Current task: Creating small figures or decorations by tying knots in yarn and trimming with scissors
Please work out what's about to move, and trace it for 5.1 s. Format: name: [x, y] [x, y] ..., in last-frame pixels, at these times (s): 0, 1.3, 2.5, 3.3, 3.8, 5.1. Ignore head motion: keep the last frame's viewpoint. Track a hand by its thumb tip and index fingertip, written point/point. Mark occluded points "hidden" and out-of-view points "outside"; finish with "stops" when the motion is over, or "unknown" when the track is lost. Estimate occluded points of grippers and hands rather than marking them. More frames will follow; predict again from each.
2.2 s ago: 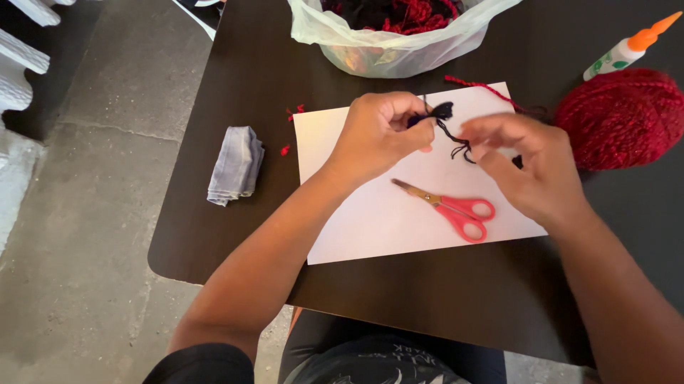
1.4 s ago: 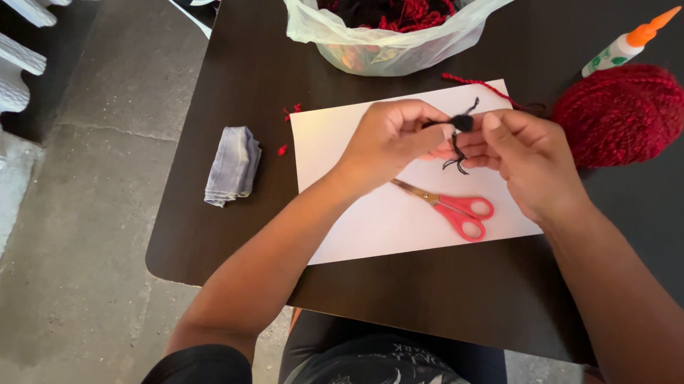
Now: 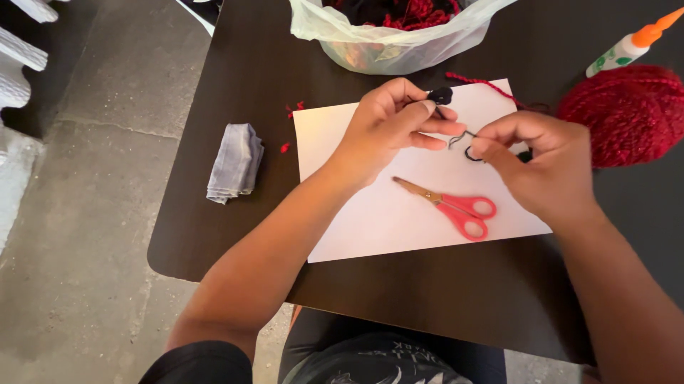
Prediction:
small black yarn bundle: [436, 98] [438, 108] [461, 135] [464, 133] [462, 133] [452, 156]
left hand: [431, 102]/[429, 111] [441, 114]/[431, 117] [453, 134]/[449, 146] [456, 131]/[457, 137] [456, 133]/[461, 135] [419, 136]/[429, 155]
right hand: [474, 139]/[478, 144] [487, 144]/[495, 152] [478, 141]/[476, 152] [480, 141]/[482, 155] [483, 141]/[483, 155] [478, 142]/[471, 154]

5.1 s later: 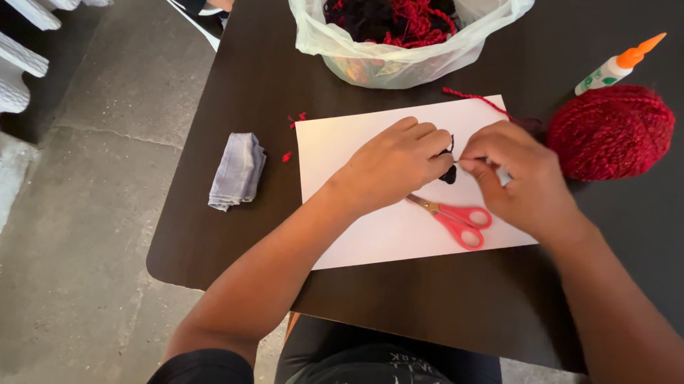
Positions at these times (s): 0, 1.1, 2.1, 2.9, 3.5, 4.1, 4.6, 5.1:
small black yarn bundle: [449, 169] [452, 147] [454, 169] [433, 173] [455, 174] [448, 151] [454, 165] [456, 156]
left hand: [417, 149]/[427, 167] [430, 146]/[436, 149] [430, 144]/[428, 163] [438, 148]/[422, 170] [446, 173]/[457, 176] [448, 175]/[445, 168] [449, 155]/[456, 155] [450, 146]/[449, 149]
right hand: [474, 155]/[468, 167] [469, 158]/[451, 168] [469, 157]/[464, 163] [466, 167]/[449, 171] [474, 160]/[454, 164] [456, 153]/[459, 156] [472, 144]/[468, 148] [468, 149]/[473, 129]

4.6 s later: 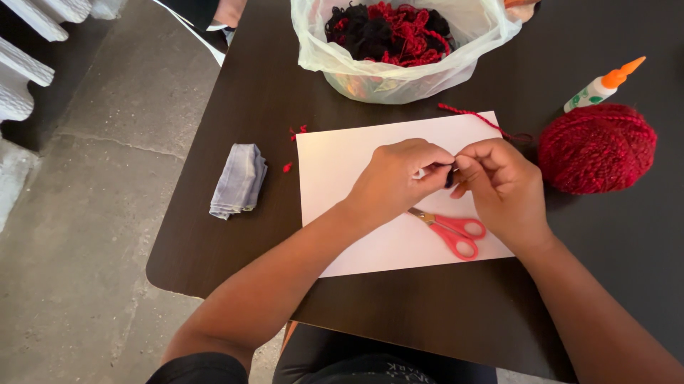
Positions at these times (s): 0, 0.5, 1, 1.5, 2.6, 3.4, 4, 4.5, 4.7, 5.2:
right hand: [465, 156]/[462, 160] [462, 161]/[466, 142] [455, 167]/[461, 156] [468, 157]/[462, 167] [470, 158]/[469, 150] [455, 167]/[454, 170] [484, 153]/[473, 160] [477, 161]/[460, 146] [474, 159]/[473, 159] [487, 147]/[491, 160]

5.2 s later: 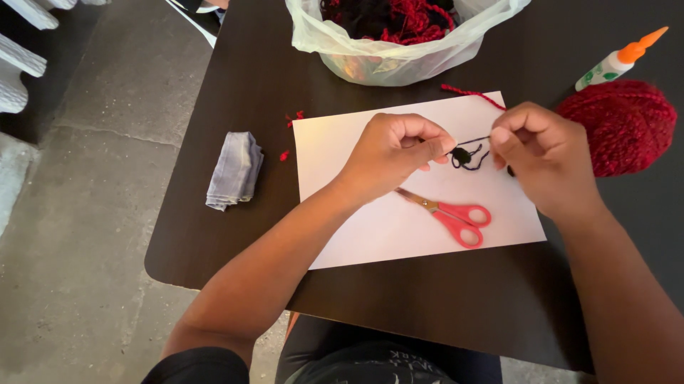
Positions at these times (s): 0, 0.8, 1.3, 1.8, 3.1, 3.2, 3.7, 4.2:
small black yarn bundle: [461, 156] [462, 154] [472, 161] [466, 150] [490, 199] [495, 199] [467, 145] [469, 147]
left hand: [452, 141]/[451, 149] [440, 147]/[439, 157] [464, 158]/[458, 172] [454, 147]/[450, 152] [476, 191]/[481, 195] [476, 190]/[483, 197] [447, 142]/[455, 150] [449, 147]/[458, 155]
right hand: [493, 129]/[497, 143] [510, 122]/[522, 146] [513, 124]/[519, 153] [518, 122]/[521, 149] [487, 138]/[492, 155] [463, 179]/[489, 160] [474, 148]/[463, 134] [461, 150]/[460, 139]

